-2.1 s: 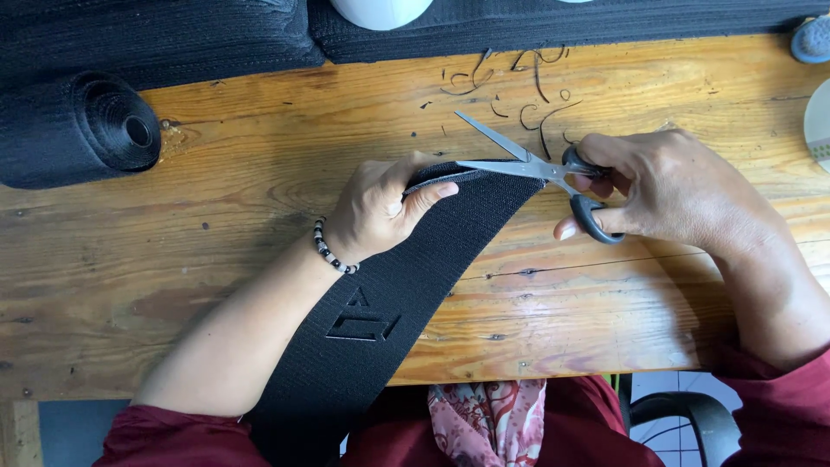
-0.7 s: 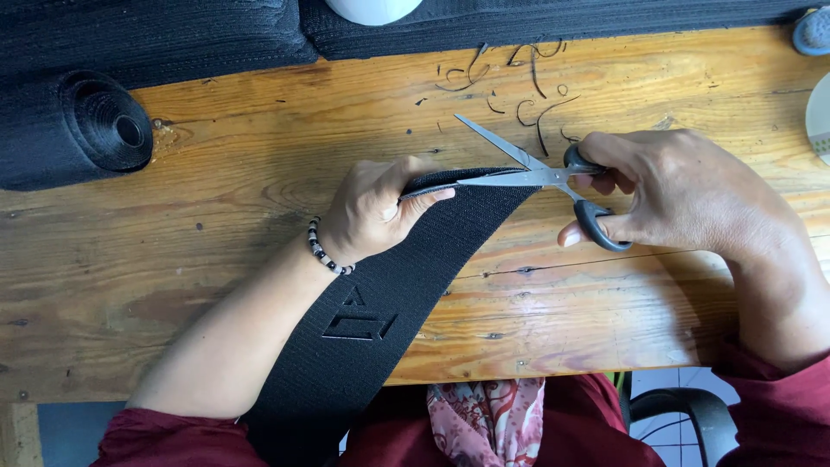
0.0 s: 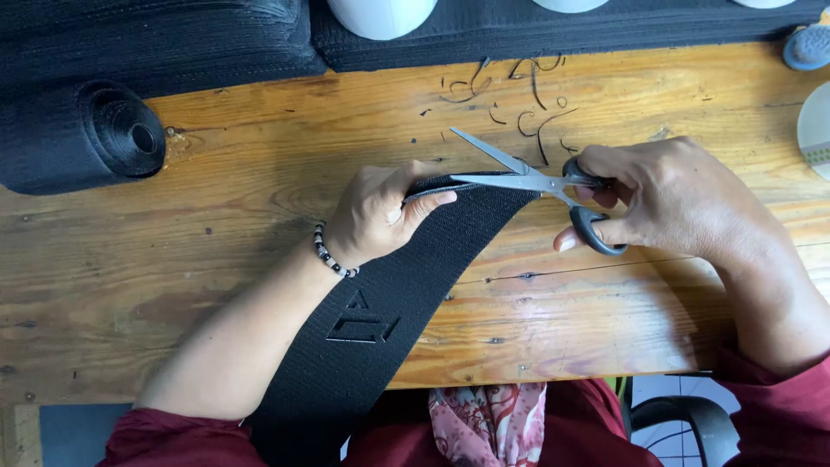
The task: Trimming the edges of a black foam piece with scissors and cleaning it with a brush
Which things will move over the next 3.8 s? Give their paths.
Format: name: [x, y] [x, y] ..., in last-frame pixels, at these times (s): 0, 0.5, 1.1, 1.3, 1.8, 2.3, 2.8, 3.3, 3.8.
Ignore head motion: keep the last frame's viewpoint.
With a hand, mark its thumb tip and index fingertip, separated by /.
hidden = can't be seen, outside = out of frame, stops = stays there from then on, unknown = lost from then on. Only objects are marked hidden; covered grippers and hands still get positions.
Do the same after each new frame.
black-handled scissors: [551, 184] [550, 188] [550, 185] [549, 188] [550, 186] [548, 184] [545, 185] [557, 166] [576, 120]
left hand: [446, 199]/[443, 173] [450, 202]/[450, 181] [448, 199]/[445, 177] [451, 203]/[451, 182] [450, 200]/[446, 177] [450, 199]/[447, 177] [451, 199]/[446, 179] [446, 190]/[440, 172] [439, 174]/[431, 163]
right hand: [562, 242]/[623, 198] [564, 251]/[612, 201] [561, 239]/[616, 200] [561, 252]/[609, 203] [562, 235]/[614, 199] [562, 227]/[616, 199] [556, 234]/[613, 196] [561, 215]/[594, 187] [524, 183]/[533, 171]

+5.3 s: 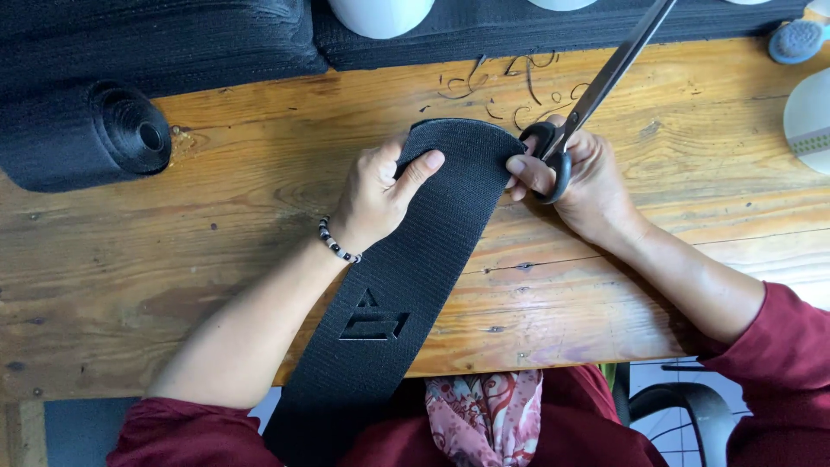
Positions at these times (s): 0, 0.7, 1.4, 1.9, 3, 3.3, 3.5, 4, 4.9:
black foam piece with logo cutout: [397, 275] [390, 270] [387, 264] [396, 269] [381, 256] [380, 253] [383, 253] [383, 257] [385, 261]
black-handled scissors: [575, 121] [582, 109] [580, 107] [580, 139] [539, 151] [529, 162] stops
left hand: [437, 150]/[440, 151] [427, 141]/[422, 158] [417, 145]/[413, 148] [437, 155]/[445, 151] [404, 135]/[408, 136] [404, 135]/[407, 126] [405, 137]/[409, 127] [406, 141]/[411, 130] [409, 145]/[413, 129]
right hand: [506, 163]/[518, 161] [516, 156]/[524, 156] [523, 162]/[525, 150] [518, 166]/[525, 160] [524, 203]/[528, 182] [523, 211]/[534, 191] [520, 210]/[532, 191] [517, 211]/[528, 193] [515, 210]/[524, 193]

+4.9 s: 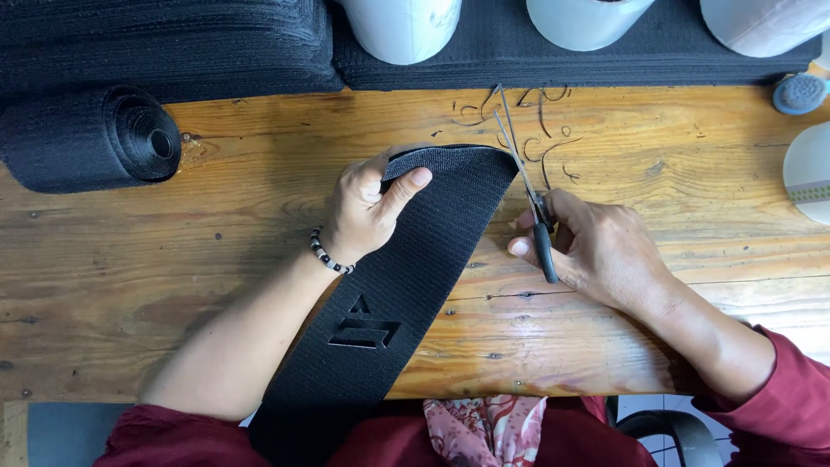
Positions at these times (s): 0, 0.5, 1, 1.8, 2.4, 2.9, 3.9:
black-handled scissors: [533, 197] [534, 198] [541, 196] [535, 200] [533, 198] [537, 200] [550, 190]
right hand: [521, 242]/[531, 224] [522, 241]/[533, 224] [527, 246]/[538, 227] [523, 243]/[533, 224] [521, 243]/[534, 226] [525, 247]/[549, 238] [536, 245]/[565, 239]

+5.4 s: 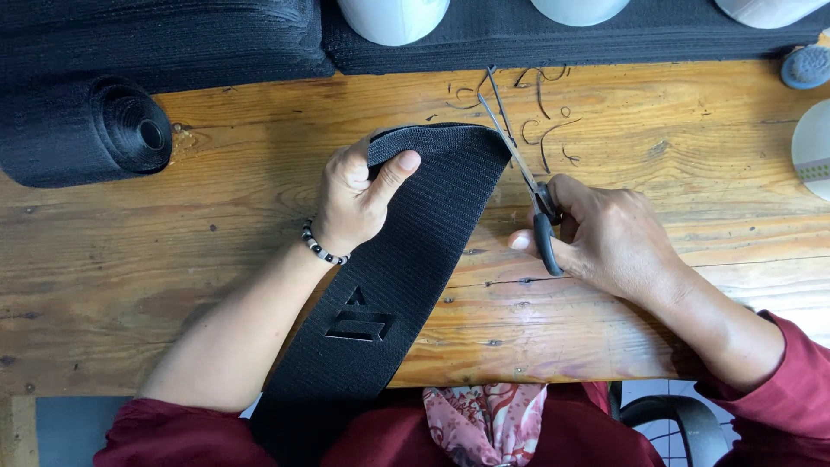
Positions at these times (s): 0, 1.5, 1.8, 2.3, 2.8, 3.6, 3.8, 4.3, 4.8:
right hand: [517, 245]/[559, 221] [516, 244]/[559, 221] [516, 244]/[555, 221] [517, 244]/[566, 225] [514, 240]/[563, 225] [515, 238]/[566, 225] [517, 240]/[569, 222] [520, 225]/[555, 226] [523, 239]/[543, 224]

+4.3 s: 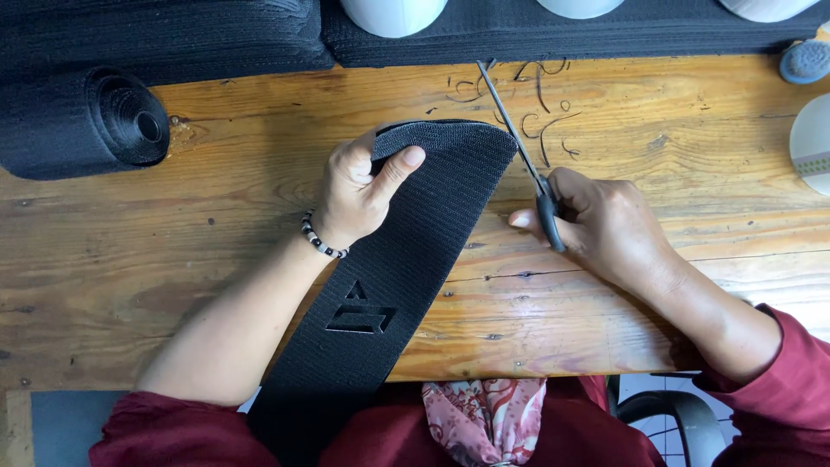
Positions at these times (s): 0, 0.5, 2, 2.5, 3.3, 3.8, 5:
black foam piece with logo cutout: [388, 270] [386, 270] [394, 268] [390, 267] [388, 256] [395, 270] [406, 263]
black-handled scissors: [534, 174] [539, 175] [565, 140] [569, 137] [558, 142] [550, 146] [568, 140]
left hand: [412, 152]/[419, 137] [405, 148]/[412, 128] [430, 159]/[431, 149] [426, 158]/[423, 150] [417, 150]/[417, 139] [438, 168]/[440, 158] [449, 173]/[453, 167]
right hand: [520, 219]/[555, 219] [523, 232]/[543, 217] [514, 174]/[518, 170] [503, 171]/[517, 168] [543, 205]/[559, 184] [517, 195]/[529, 186] [523, 192]/[525, 180]

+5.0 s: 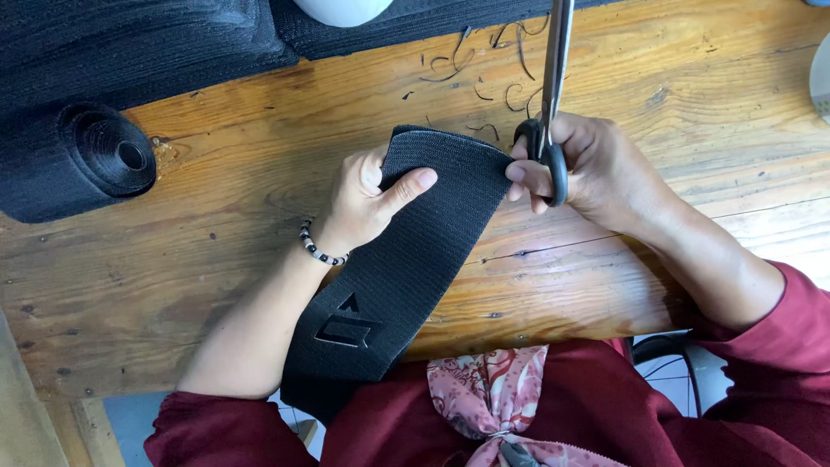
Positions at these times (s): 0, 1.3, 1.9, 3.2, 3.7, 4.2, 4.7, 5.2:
black foam piece with logo cutout: [396, 266] [382, 253] [382, 254] [379, 255] [381, 256] [380, 256] stops
black-handled scissors: [549, 119] [539, 169] [532, 174] [524, 172] [527, 158] [536, 162] [534, 132] [547, 110]
left hand: [427, 172]/[430, 162] [401, 155]/[402, 144] [402, 155]/[402, 147] [394, 157]/[395, 145] [395, 158]/[396, 150] [398, 157]/[400, 148] [399, 152]/[398, 138] [396, 145]/[398, 138]
right hand: [506, 179]/[507, 166] [564, 218]/[553, 214] [552, 222]/[550, 227] [527, 238]/[570, 203] [531, 212]/[574, 197] [552, 238]/[566, 206] [540, 201]/[545, 189] [533, 173]/[541, 168]

